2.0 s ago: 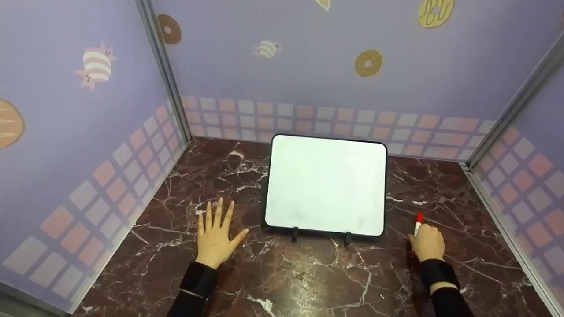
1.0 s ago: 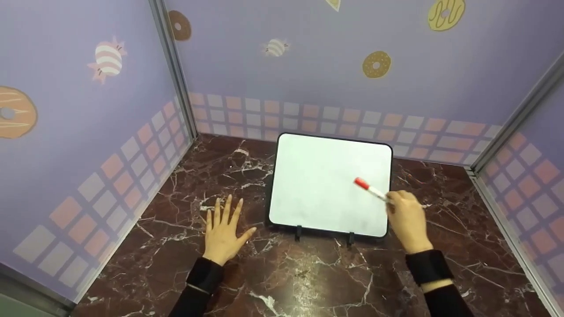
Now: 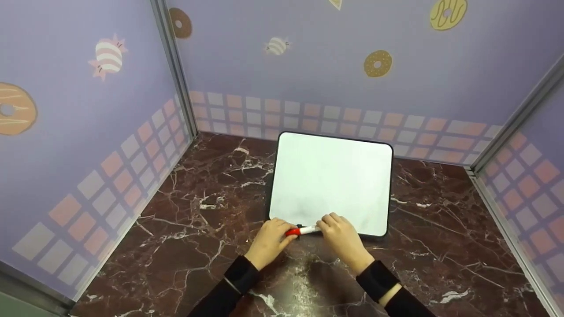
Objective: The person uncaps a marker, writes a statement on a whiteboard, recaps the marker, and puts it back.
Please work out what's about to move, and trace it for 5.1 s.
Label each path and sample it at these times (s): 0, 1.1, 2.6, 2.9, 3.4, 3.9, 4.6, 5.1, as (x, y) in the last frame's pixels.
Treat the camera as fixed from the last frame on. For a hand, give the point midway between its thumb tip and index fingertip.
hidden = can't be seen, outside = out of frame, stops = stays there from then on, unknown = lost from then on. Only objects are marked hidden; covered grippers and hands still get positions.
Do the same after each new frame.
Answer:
white marker with red end: (312, 229) (329, 217) (322, 221) (323, 223) (331, 209) (335, 210) (339, 200) (316, 182)
red marker cap: (293, 232) (247, 209) (240, 212) stops
left hand: (293, 229) (247, 206) (319, 218) (319, 222) (317, 213) (320, 213) (276, 179) (268, 185)
right hand: (317, 222) (339, 213) (330, 215) (327, 216) (338, 198) (327, 206) (337, 192) (309, 175)

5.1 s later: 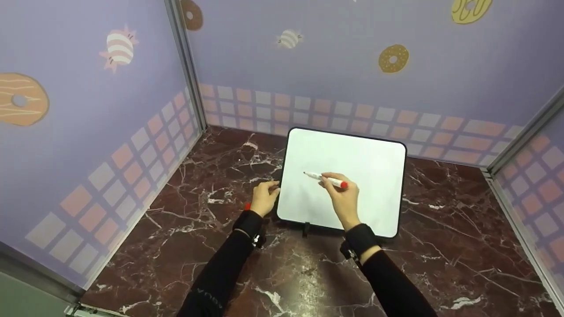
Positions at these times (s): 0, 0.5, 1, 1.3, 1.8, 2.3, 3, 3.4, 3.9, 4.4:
white marker with red end: (326, 180) (319, 170) (316, 169) (314, 180) (317, 177) (324, 175) (322, 182) (328, 183) (327, 180) (332, 184)
right hand: (319, 173) (311, 164) (308, 163) (307, 174) (309, 171) (316, 169) (315, 176) (320, 176) (320, 174) (326, 178)

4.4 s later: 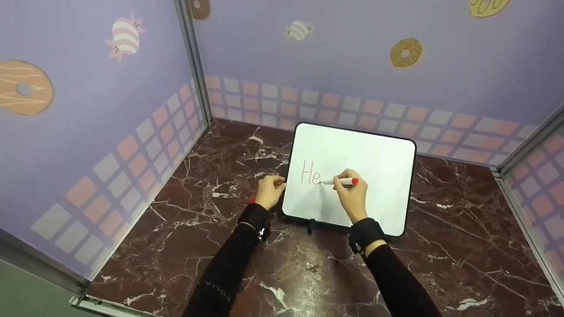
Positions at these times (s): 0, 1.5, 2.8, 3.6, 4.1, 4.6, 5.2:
white marker with red end: (339, 181) (353, 174) (362, 181) (371, 183) (375, 184) (379, 182) (385, 185)
right hand: (333, 175) (345, 168) (355, 175) (364, 177) (369, 178) (372, 177) (378, 178)

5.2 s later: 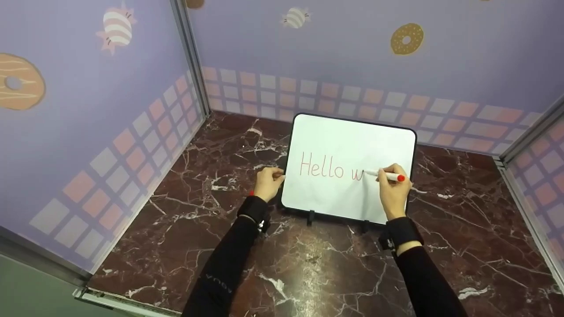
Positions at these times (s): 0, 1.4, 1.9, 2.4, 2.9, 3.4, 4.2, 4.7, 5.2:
white marker with red end: (384, 175) (395, 176) (396, 176) (397, 181) (405, 176) (404, 174) (417, 178) stops
right hand: (377, 169) (389, 170) (390, 169) (392, 175) (400, 169) (397, 167) (411, 171) stops

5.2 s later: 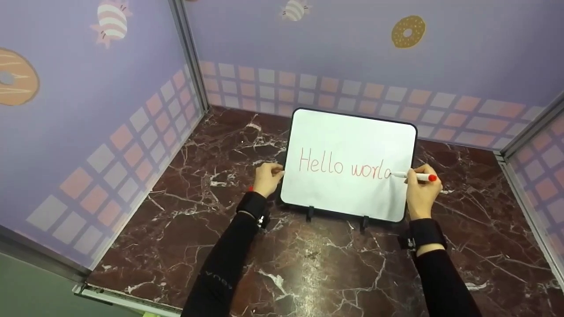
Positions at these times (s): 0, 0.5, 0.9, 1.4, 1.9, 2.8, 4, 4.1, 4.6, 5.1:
white marker with red end: (414, 176) (414, 169) (414, 180) (424, 173) (422, 178) (422, 182) (449, 181) (449, 182) (446, 184) (379, 186)
red marker cap: (250, 188) (250, 188) (250, 188) (250, 188) (250, 188) (250, 188) (250, 188) (252, 189) (268, 168) (320, 181)
left hand: (281, 166) (280, 166) (280, 167) (280, 166) (280, 166) (280, 166) (248, 187) (251, 189) (266, 166) (317, 178)
right hand: (407, 169) (408, 162) (409, 174) (418, 167) (417, 172) (417, 177) (440, 171) (441, 173) (441, 176) (376, 178)

